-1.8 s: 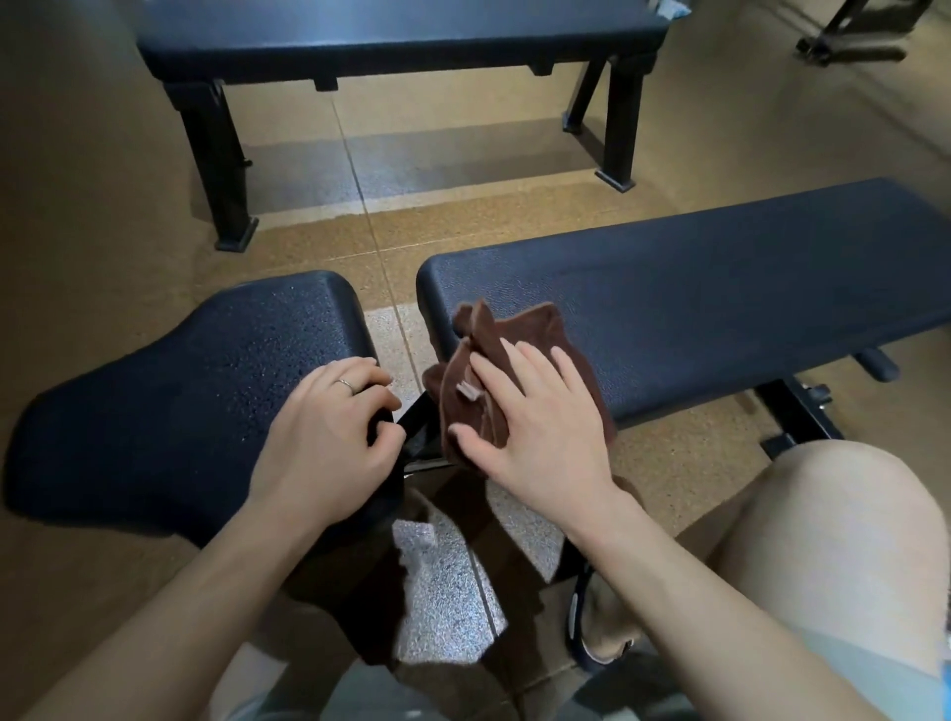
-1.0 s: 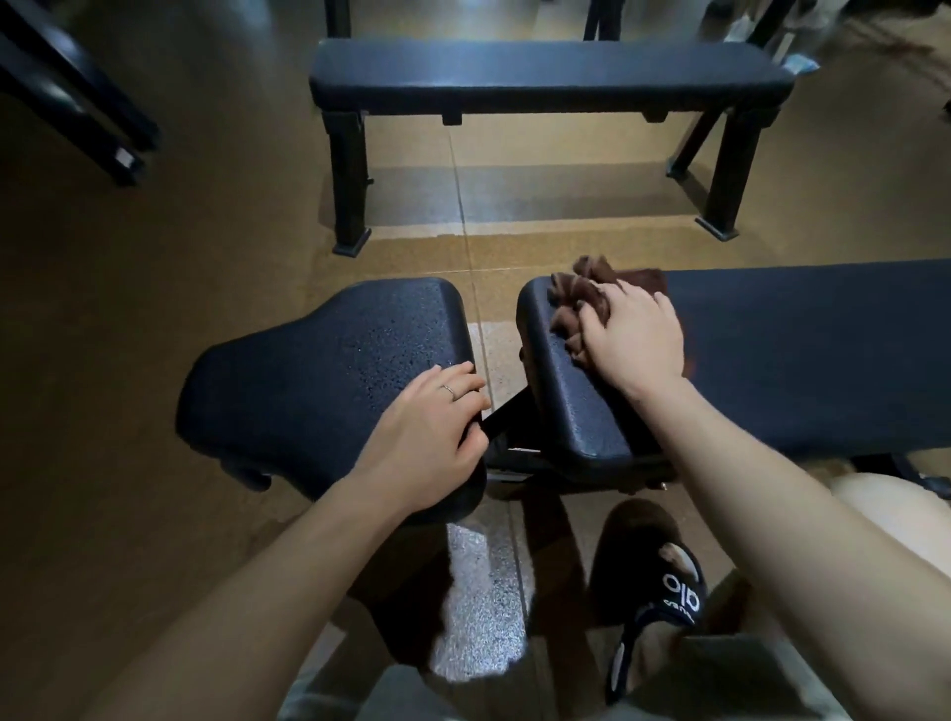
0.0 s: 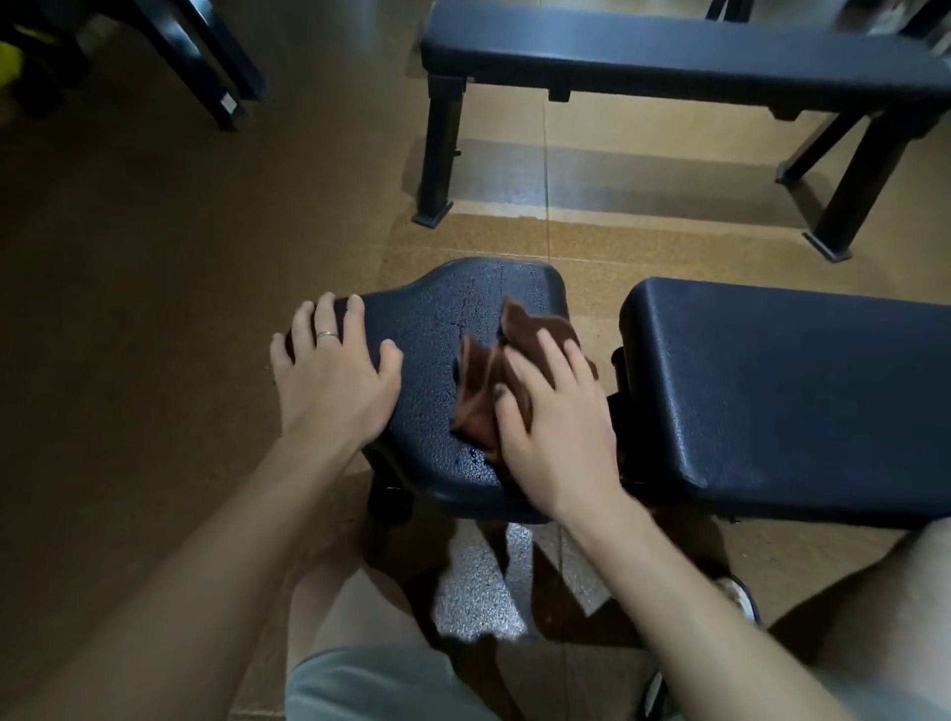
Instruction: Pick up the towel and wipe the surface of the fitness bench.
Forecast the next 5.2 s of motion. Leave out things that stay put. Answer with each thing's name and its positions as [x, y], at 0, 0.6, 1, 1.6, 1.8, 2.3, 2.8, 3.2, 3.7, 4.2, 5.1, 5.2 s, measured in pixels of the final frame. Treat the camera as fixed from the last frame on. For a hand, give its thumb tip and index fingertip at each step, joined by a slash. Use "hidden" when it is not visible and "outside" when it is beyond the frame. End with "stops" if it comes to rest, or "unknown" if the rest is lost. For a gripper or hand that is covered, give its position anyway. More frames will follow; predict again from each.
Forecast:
brown towel: [517, 379] [525, 365] [531, 306] [540, 311] [542, 289] [547, 367] [502, 413] [485, 363] [441, 290] [546, 356] [530, 312] [508, 291]
left hand: [383, 337]/[348, 296] [384, 336]/[350, 297] [383, 335]/[349, 296] [385, 335]/[349, 298] [385, 335]/[349, 298] [383, 336]/[349, 298] [380, 338]/[348, 298] [362, 340]/[348, 294] [359, 338]/[347, 297] [365, 341]/[348, 300] stops
right hand: [505, 389]/[506, 354] [519, 368]/[526, 335] [534, 288]/[536, 260] [543, 293]/[542, 272] [547, 272]/[541, 264] [543, 345]/[550, 309] [454, 435]/[440, 390] [445, 382]/[437, 345] [397, 276]/[407, 278] [544, 353]/[559, 325] [509, 298]/[526, 280] [473, 263]/[483, 253]

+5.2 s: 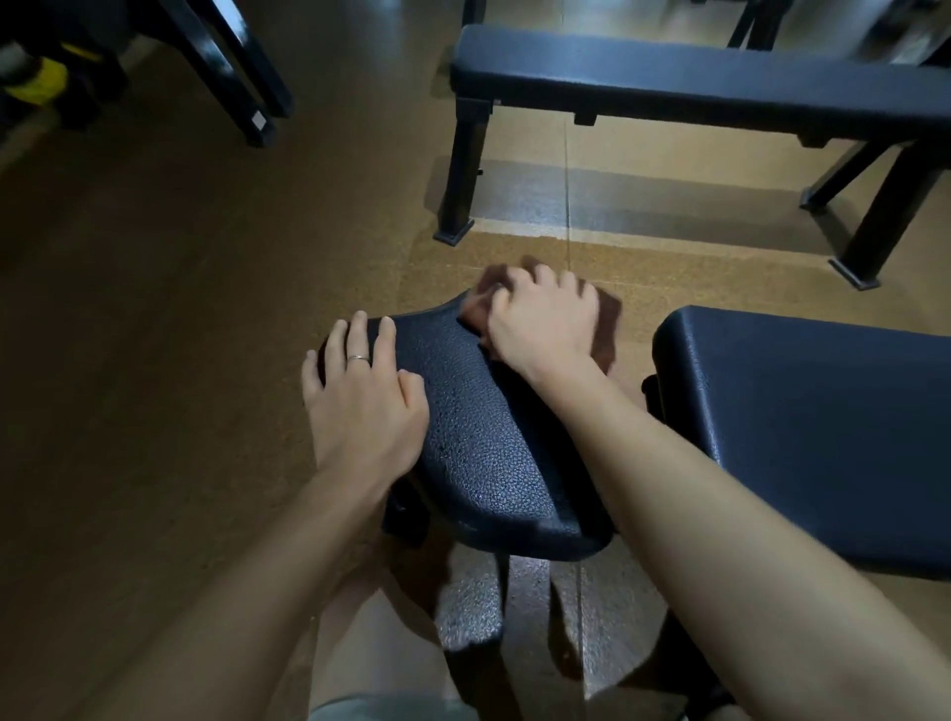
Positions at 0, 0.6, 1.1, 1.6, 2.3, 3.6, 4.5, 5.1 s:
brown towel: [539, 315] [529, 408] [561, 380] [556, 320] [499, 312] [463, 450] [553, 430] [428, 325]
left hand: [399, 365]/[380, 317] [392, 366]/[380, 318] [381, 363]/[381, 319] [392, 363]/[382, 314] [346, 326]/[371, 316] [345, 325]/[373, 309] [345, 327]/[368, 304] [338, 319]/[365, 309]
right hand: [506, 287]/[515, 276] [486, 414]/[478, 380] [560, 385]/[564, 344] [536, 296]/[540, 283] [467, 289]/[478, 276] [406, 500]/[407, 430] [546, 420]/[576, 388] [379, 302]/[398, 312]

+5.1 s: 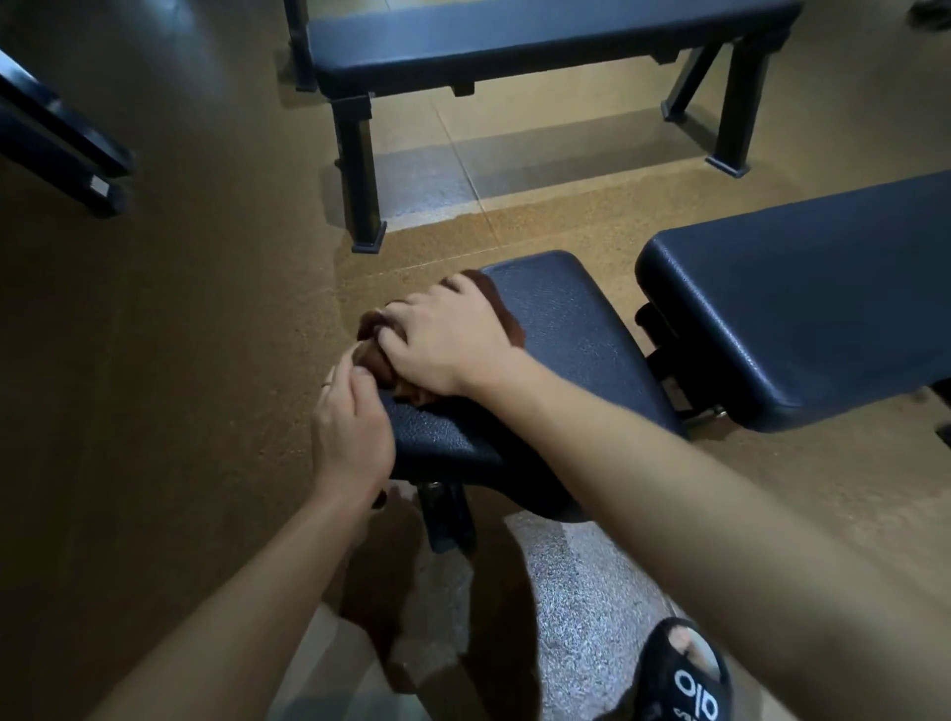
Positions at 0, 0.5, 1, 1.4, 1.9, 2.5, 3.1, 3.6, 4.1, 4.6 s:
brown towel: [438, 334] [616, 377] [422, 345] [459, 428] [401, 415] [403, 406] [571, 447] [563, 308] [616, 399] [400, 405]
left hand: [353, 361]/[367, 342] [363, 366]/[366, 339] [331, 367]/[377, 370] [356, 432]/[394, 433] [344, 346]/[370, 343] [354, 325]/[401, 350] [383, 347]/[384, 343] [370, 351]/[375, 332] [366, 338]/[404, 342] [294, 388]/[342, 395]
right hand: [386, 329]/[399, 333] [621, 356]/[629, 324] [355, 340]/[373, 345] [447, 494]/[393, 439] [373, 485]/[365, 462] [363, 494]/[341, 463] [512, 505]/[491, 437] [533, 288]/[526, 262] [587, 363]/[591, 333] [367, 488]/[361, 460]

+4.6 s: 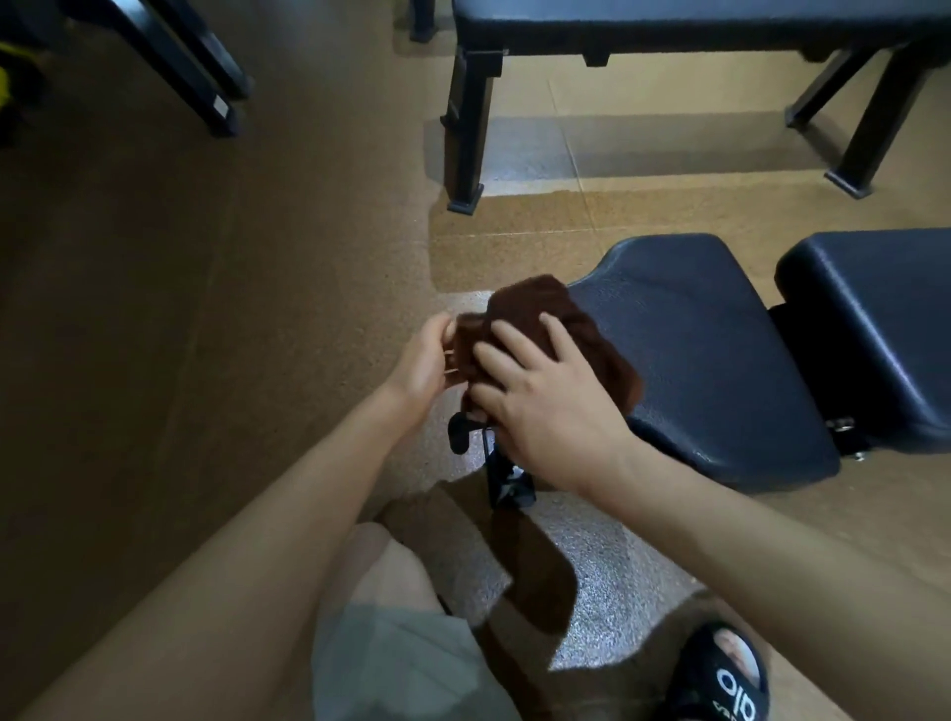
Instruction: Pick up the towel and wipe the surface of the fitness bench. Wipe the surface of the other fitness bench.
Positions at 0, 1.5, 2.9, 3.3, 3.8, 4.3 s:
brown towel: [542, 354] [688, 280] outside outside outside outside
left hand: [446, 319]/[490, 334] [544, 374]/[504, 348] outside outside outside outside
right hand: [501, 424]/[493, 398] [664, 257]/[651, 239] outside outside outside outside

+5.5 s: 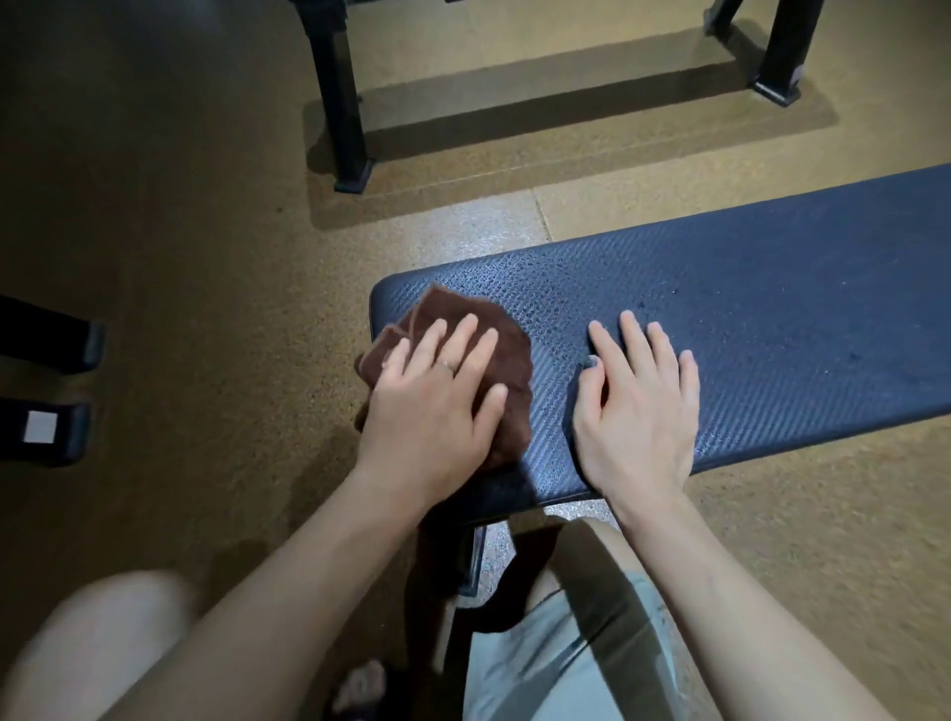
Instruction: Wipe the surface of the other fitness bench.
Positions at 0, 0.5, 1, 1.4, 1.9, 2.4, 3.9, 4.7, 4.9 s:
brown towel: [450, 375] [425, 372] [446, 293] [419, 343] [428, 312] [507, 298] [473, 466] [541, 462] [568, 452]
left hand: [494, 390]/[481, 341] [451, 394]/[439, 345] [473, 268]/[456, 262] [435, 347]/[434, 305] [463, 332]/[460, 298] [556, 301]/[544, 273] [492, 520]/[512, 454] [587, 503]/[582, 432] [620, 484]/[613, 423]
right hand: [601, 363]/[603, 326] [610, 364]/[612, 327] [609, 360]/[612, 327] [608, 361]/[615, 329] [614, 364]/[619, 331] [712, 394]/[734, 360] [722, 408]/[737, 363] [807, 337]/[801, 333] [811, 339]/[802, 338]

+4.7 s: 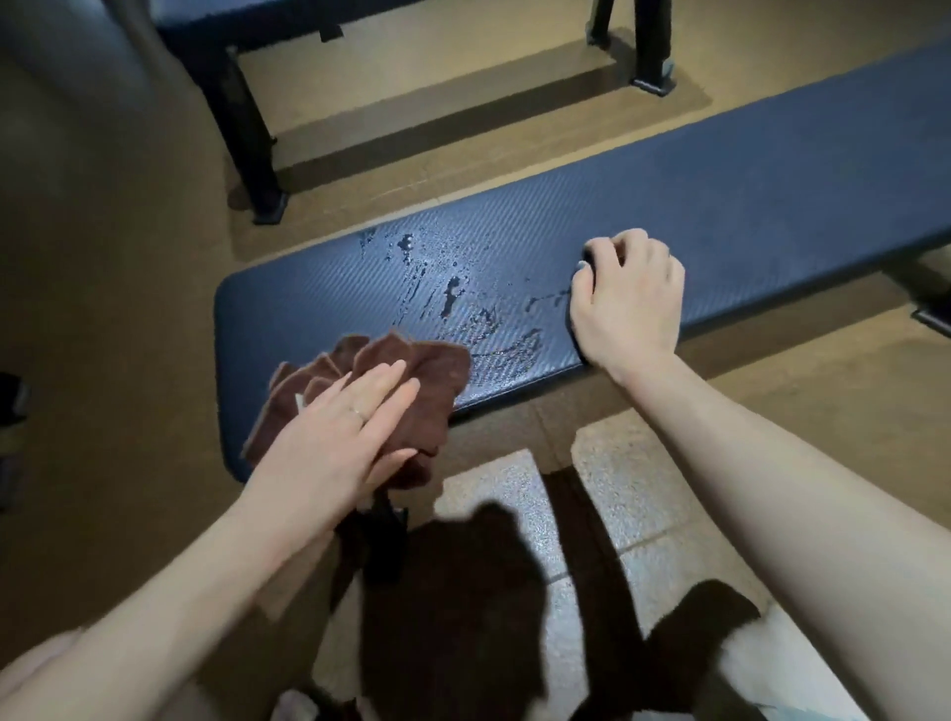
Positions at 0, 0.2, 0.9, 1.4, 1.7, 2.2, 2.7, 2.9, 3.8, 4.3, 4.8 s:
brown towel: [361, 409] [389, 398] [421, 306] [402, 321] [436, 250] [437, 277] [471, 215] [496, 208] [443, 228] [512, 250] [476, 334]
left hand: [409, 441]/[404, 379] [444, 422]/[435, 369] [463, 292]/[447, 261] [442, 322]/[432, 293] [476, 230]/[463, 210] [478, 270]/[467, 246] [516, 187]/[494, 187] [536, 177]/[516, 179] [466, 204]/[452, 204] [562, 236]/[553, 220] [531, 332]/[527, 303]
right hand: [593, 267]/[599, 267] [594, 267]/[600, 271] [601, 269]/[597, 260] [597, 269]/[598, 254] [597, 262]/[598, 252] [595, 270]/[600, 255] [593, 266]/[600, 255] [596, 268]/[600, 253] [598, 270]/[602, 255] [606, 274]/[603, 265] [670, 256]/[662, 244]

